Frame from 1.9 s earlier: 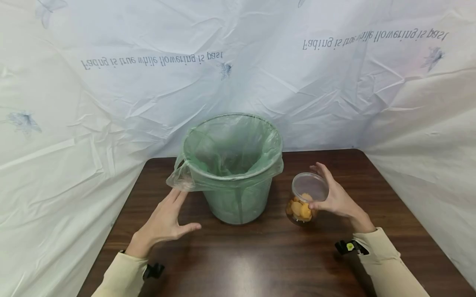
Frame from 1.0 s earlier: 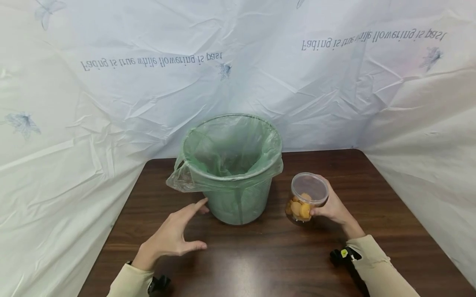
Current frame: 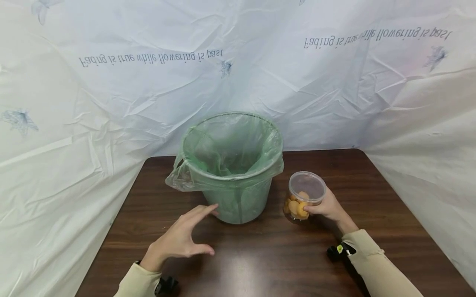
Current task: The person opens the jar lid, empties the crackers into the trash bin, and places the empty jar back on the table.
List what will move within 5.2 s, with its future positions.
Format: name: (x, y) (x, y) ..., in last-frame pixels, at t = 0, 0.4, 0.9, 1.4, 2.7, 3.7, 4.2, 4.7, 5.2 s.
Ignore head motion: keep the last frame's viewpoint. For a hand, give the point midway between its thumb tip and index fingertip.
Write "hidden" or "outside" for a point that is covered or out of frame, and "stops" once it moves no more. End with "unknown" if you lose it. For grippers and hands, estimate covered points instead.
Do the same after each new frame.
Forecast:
clear plastic jar of crackers: (303, 198) (301, 201) (299, 205) (295, 211) (289, 218) (287, 221) stops
clear round jar lid: (306, 186) (305, 190) (302, 194) (299, 200) (292, 207) (289, 210) stops
left hand: (216, 231) (220, 228) (226, 227) (231, 229) (240, 226) (248, 227) (251, 224) (257, 224) (261, 223)
right hand: (308, 194) (306, 197) (304, 202) (300, 208) (294, 215) (292, 218) stops

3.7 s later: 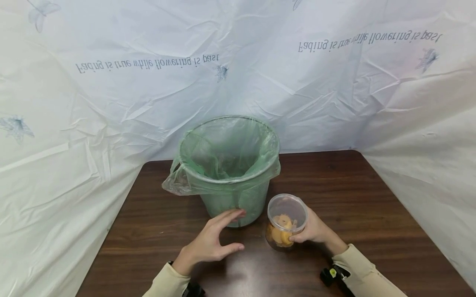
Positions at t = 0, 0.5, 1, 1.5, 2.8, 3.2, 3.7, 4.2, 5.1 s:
left hand: (246, 230) (249, 227) (254, 227) (259, 226) (269, 224) (271, 224) (274, 221) (275, 220) (279, 218)

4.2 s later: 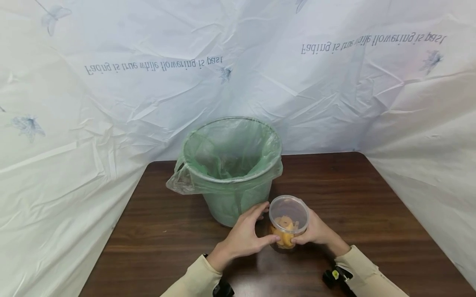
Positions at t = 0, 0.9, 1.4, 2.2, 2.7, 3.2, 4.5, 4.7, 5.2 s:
left hand: (277, 220) (281, 218) (283, 215) (288, 213) (291, 213) stops

